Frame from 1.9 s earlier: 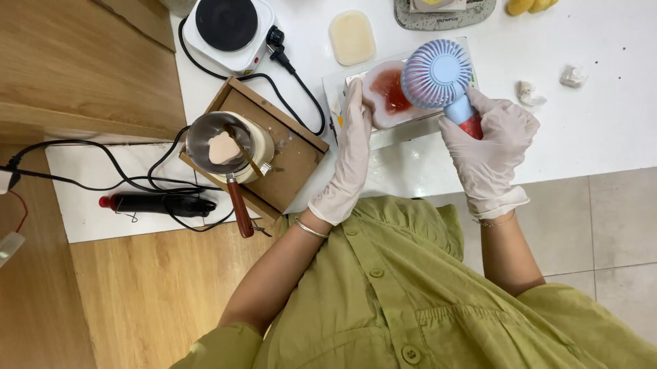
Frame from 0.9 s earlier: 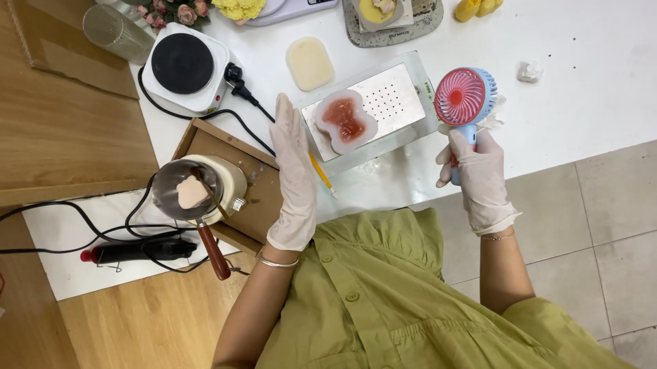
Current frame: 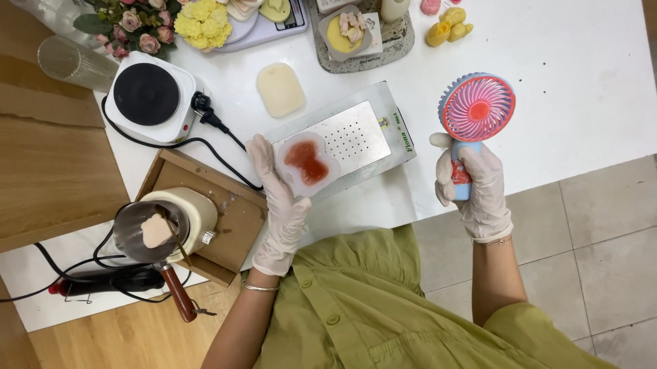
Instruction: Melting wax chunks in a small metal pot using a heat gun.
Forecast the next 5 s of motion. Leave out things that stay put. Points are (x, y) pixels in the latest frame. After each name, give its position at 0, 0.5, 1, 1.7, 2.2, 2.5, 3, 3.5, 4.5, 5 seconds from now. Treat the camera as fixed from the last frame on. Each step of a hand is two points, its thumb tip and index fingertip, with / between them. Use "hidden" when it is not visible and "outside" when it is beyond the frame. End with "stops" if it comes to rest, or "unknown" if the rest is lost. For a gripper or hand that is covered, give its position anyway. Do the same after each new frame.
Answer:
blue and pink handheld fan: (473, 121) (462, 114) (457, 114) (450, 116) (435, 122) (439, 119) (442, 114) (447, 132) stops
gray square silicone mold: hidden hidden hidden hidden hidden hidden hidden hidden (542, 12) (523, 31)
left hand: (308, 205)/(251, 139) (312, 205)/(254, 141) (313, 203)/(258, 143) (313, 202)/(256, 145) (314, 200)/(259, 144) (315, 199)/(259, 143) (316, 199)/(258, 144) (252, 175)/(209, 125) (406, 1)/outside outside
right hand: (465, 145)/(438, 140) (456, 138)/(431, 135) (450, 133)/(442, 131) (444, 134)/(429, 128) (433, 139)/(425, 140) (436, 137)/(423, 133) (425, 134)/(437, 136) (422, 113)/(444, 115) (537, 16)/(535, 5) (518, 40)/(517, 32)

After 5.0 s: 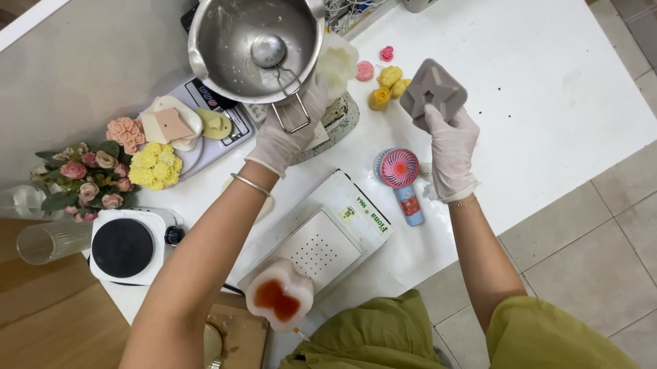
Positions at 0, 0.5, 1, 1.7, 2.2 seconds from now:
gray square silicone mold: (433, 94) (398, 69) (361, 44) hidden hidden
translucent yellowish silicone mold: (335, 62) (352, 140) (350, 103) hidden hidden
left hand: (295, 85)/(305, 73) (327, 166)/(324, 172) (347, 128)/(350, 121) (369, 92)/(367, 78) (347, 199)/(333, 178)
right hand: (429, 106)/(429, 93) (322, 44)/(326, 29) (357, 53)/(351, 28) (358, 56)/(363, 34) (322, 100)/(333, 95)

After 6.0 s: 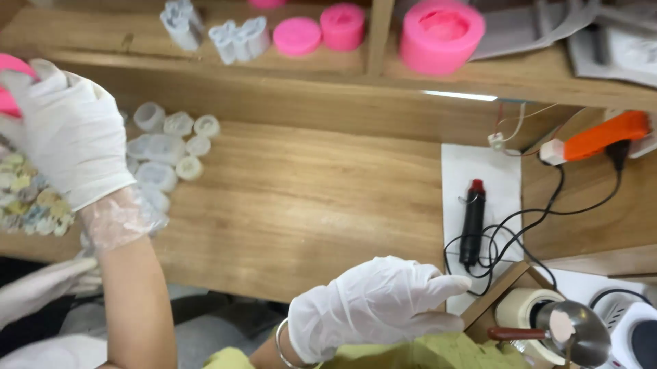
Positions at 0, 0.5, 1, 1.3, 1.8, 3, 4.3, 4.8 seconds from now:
white oval silicone mold: (153, 201) (153, 201) (153, 201) hidden hidden (333, 208) outside outside
left hand: (459, 329)/(463, 288) (427, 302)/(407, 285) (414, 280)/(392, 277) (413, 279)/(391, 277) (234, 155)/(215, 156) (311, 226)/(313, 215) outside outside
right hand: (39, 85)/(34, 80) (380, 238)/(378, 223) (453, 272)/(438, 263) (438, 277)/(431, 256) (436, 286)/(430, 252) (445, 323)/(427, 292) outside outside

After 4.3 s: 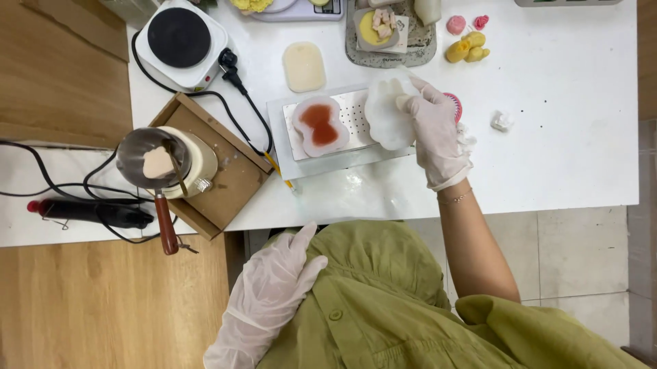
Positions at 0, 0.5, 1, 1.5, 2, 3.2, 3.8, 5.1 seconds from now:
white oval silicone mold: (391, 111) (375, 90) (385, 112) stops
pink rectangular wax slab: hidden hidden outside outside outside (227, 86) (300, 5) outside
left hand: (320, 259)/(309, 226) (280, 225)/(272, 193) (272, 207)/(264, 174) (273, 222)/(256, 186) (284, 252)/(258, 222) (239, 149)/(167, 110) (303, 18)/outside (251, 5)/outside
right hand: (402, 104)/(403, 80) (391, 83)/(391, 80) (422, 77)/(420, 65) (465, 34)/(462, 36) outside (220, 76)/(224, 71) outside outside

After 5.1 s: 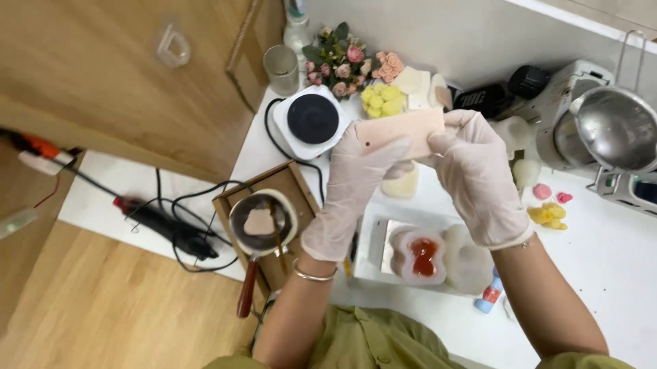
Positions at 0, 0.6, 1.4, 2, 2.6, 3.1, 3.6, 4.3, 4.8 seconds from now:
pink rectangular wax slab: (400, 133) (266, 261) (249, 275) (238, 249) (188, 294) (197, 291) (220, 258) (235, 195) (216, 202)
left hand: (400, 138)/(383, 123) (266, 273)/(265, 262) (261, 235)/(255, 223) (247, 200)/(239, 206) (185, 254)/(200, 258) (191, 278)/(197, 257) (211, 261)/(207, 237) (248, 206)/(247, 199) (234, 206)/(223, 196)
right hand: (437, 126)/(438, 119) (289, 256)/(295, 254) (257, 216)/(255, 214) (247, 183)/(250, 172) (273, 241)/(280, 239) (278, 237)/(275, 242) (305, 242)/(303, 244) (232, 197)/(233, 195) (245, 184)/(253, 188)

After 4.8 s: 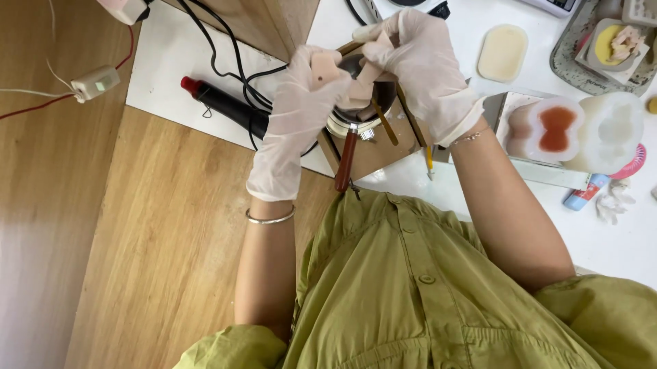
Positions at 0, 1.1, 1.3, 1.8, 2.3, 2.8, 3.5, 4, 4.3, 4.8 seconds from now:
pink rectangular wax slab: (326, 69) (342, 75) (350, 69) (350, 80) (346, 84) (355, 88) (370, 94) stops
left hand: (347, 74)/(333, 62) (353, 72)/(342, 71) (342, 62)/(341, 41) (361, 71)/(363, 70) (356, 88)/(356, 72) (347, 78)/(345, 74) (359, 84)/(363, 57) (335, 87)/(333, 73) (301, 118)/(302, 105) (351, 65)/(353, 52)
right hand: (366, 42)/(373, 49) (370, 53)/(371, 41) (363, 73)/(353, 65) (362, 81)/(371, 77) (375, 71)/(372, 80) (345, 98)/(348, 92) (437, 50)/(427, 37) outside outside outside

